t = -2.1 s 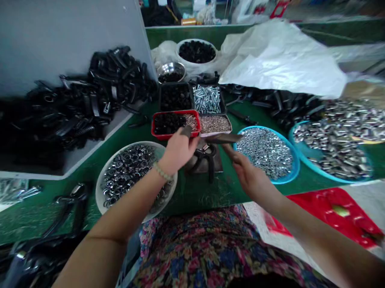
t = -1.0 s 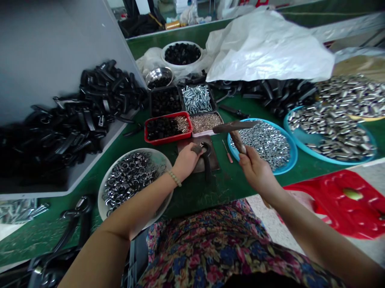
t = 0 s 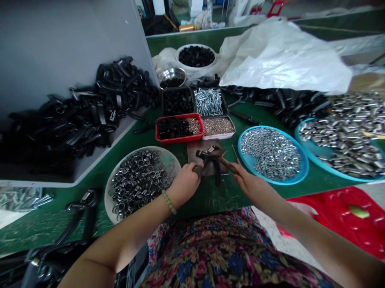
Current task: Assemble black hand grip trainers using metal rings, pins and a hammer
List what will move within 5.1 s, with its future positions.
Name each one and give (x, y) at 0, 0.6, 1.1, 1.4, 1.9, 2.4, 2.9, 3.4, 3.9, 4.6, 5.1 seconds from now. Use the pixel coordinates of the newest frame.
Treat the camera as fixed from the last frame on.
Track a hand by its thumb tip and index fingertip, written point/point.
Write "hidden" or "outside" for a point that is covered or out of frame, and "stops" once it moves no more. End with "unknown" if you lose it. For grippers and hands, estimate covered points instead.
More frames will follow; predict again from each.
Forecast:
wooden-handled hammer: (232, 168) (285, 162) stops
black hand grip trainer: (208, 161) (210, 159) (224, 155) (226, 155) (216, 161) (67, 204) (82, 207) (76, 180) (77, 201) stops
silver bolt with black knob: hidden hidden hidden hidden hidden hidden hidden hidden (219, 114) (212, 125) (209, 136)
left hand: (198, 175)/(203, 167) (192, 132)/(192, 136) (196, 145)/(200, 140) (202, 153)/(203, 147) (203, 176)/(206, 169) (55, 211)/(55, 218) (74, 218)/(70, 216) (96, 169)/(90, 166) (173, 124)/(173, 120) (185, 108)/(185, 106) (203, 130)/(202, 127)
right hand: (236, 177)/(230, 163) (236, 165)/(242, 163) (235, 160)/(234, 160) (239, 159)/(234, 165) (222, 173)/(219, 166) unknown

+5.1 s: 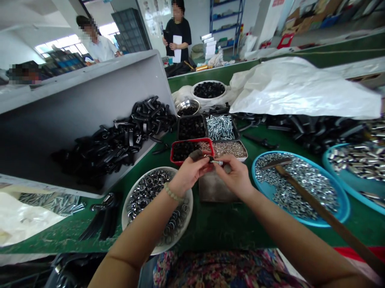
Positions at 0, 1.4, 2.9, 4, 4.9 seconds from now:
silver bolt with black knob: (215, 162) (212, 209) (243, 200) (230, 189) (219, 192)
left hand: (209, 156)/(209, 153) (196, 190)/(194, 190) (242, 193)/(240, 189) (217, 180)/(225, 173) (209, 181)/(200, 165)
right hand: (216, 165)/(215, 162) (223, 223)/(214, 219) (255, 211)/(244, 204) (236, 192)/(233, 187) (229, 196)/(216, 190)

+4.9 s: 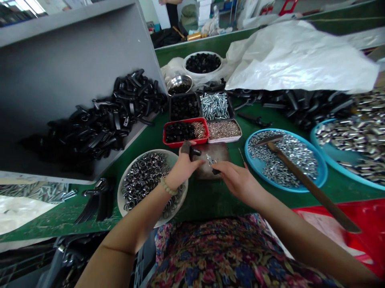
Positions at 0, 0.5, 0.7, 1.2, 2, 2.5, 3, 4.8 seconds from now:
silver bolt with black knob: (214, 170) (226, 170) (222, 177) (226, 178) hidden hidden hidden hidden
metal spring ring: (210, 161) (220, 163) hidden hidden hidden hidden hidden hidden
black slotted grip handle: (192, 153) (205, 170) (208, 169) (211, 172) (211, 162) (211, 161) (211, 162) (214, 157)
left hand: (205, 160)/(195, 145) (220, 161)/(211, 154) (220, 172)/(214, 162) (223, 178)/(215, 164) (212, 169)/(217, 156) (209, 169)/(211, 154) (211, 169)/(211, 156) (223, 150)/(209, 141)
right hand: (224, 173)/(212, 168) (229, 175)/(223, 168) (227, 183)/(221, 178) (232, 181)/(228, 171) (198, 131)/(196, 131) (213, 151)/(214, 152) (216, 155)/(216, 155) unknown

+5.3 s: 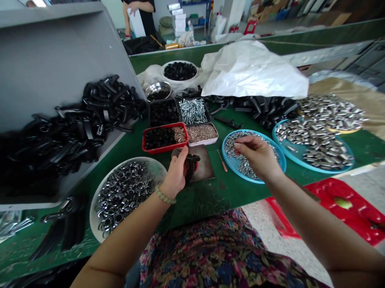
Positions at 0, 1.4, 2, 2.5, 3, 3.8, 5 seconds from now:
metal spring ring: hidden hidden (181, 148) (184, 148) hidden hidden (198, 165)
black slotted grip handle: (189, 166) (189, 159) (177, 156) (190, 174) (187, 181) (183, 190) (186, 175)
black hooked grip handle: hidden hidden hidden (235, 149) (219, 181) (199, 188) (186, 163)
left hand: (191, 148)/(187, 150) (199, 161)/(192, 146) (185, 155)/(183, 152) (186, 152)/(188, 155) unknown
right hand: (236, 145)/(239, 142) (198, 155)/(200, 156) (239, 125)/(241, 123) (242, 113)/(239, 124) (199, 149)/(205, 164) (193, 152)/(193, 165) (204, 157)/(204, 157)

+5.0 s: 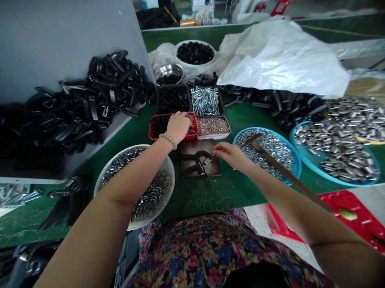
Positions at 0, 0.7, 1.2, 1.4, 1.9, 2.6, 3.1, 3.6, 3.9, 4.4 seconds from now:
wooden-handled hammer: (279, 166) (279, 166) (260, 165) (245, 167) (235, 164) (280, 164) stops
metal spring ring: (206, 161) (206, 162) (208, 162) (207, 162) (207, 161) (204, 153) stops
black slotted grip handle: (192, 169) (197, 168) (201, 169) (200, 168) (199, 168) (195, 164) stops
black hooked grip handle: (194, 157) (200, 155) (201, 155) (198, 155) (199, 155) (207, 169) stops
left hand: (190, 123)/(187, 124) (195, 158)/(200, 153) (200, 167)/(199, 163) (196, 173)/(200, 159) (194, 172)/(196, 155) (202, 143)/(197, 143) (211, 119)/(208, 123) (202, 144)/(202, 141) (199, 153)/(199, 154) (201, 161)/(199, 162)
right hand: (214, 153)/(214, 153) (228, 156)/(226, 144) (247, 155)/(244, 148) (230, 162)/(225, 154) (226, 158)/(221, 151) (213, 125)/(213, 125) (213, 135)/(212, 136) (209, 148)/(208, 149) (209, 151)/(208, 152) (233, 147)/(229, 140)

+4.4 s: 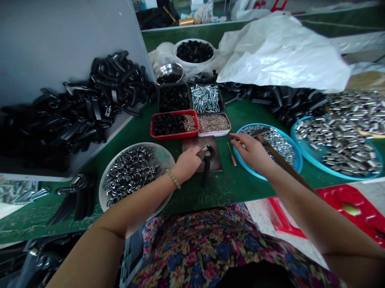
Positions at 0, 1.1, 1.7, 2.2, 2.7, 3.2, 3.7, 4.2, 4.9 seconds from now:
wooden-handled hammer: (282, 161) (227, 154) (225, 163) (248, 152) (246, 156) (242, 160) (237, 164) (272, 156) (282, 166)
metal spring ring: (205, 150) (202, 150) (204, 150) (206, 149) (207, 149) (207, 149) (204, 149) (205, 149) (213, 143)
black slotted grip handle: (198, 161) (197, 160) (196, 162) (196, 162) (201, 158) (200, 158) (197, 160) (197, 161) (211, 166)
black hooked grip handle: (207, 166) (207, 166) (209, 166) (209, 166) (210, 166) (210, 165) (208, 166) (209, 165) (228, 164)
left hand: (201, 158)/(200, 159) (200, 164)/(203, 157) (205, 121)/(202, 122) (211, 119)/(210, 121) (207, 154)/(204, 155) (203, 163)/(204, 157) (193, 174)/(198, 165) (181, 132)/(178, 126) (192, 144)/(193, 137)
right hand: (233, 142)/(229, 137) (228, 156)/(223, 145) (225, 167)/(219, 154) (245, 156)/(243, 146) (243, 159)/(241, 148) (238, 163)/(236, 153) (227, 171)/(222, 154) (261, 152)/(263, 143) (225, 156)/(224, 161)

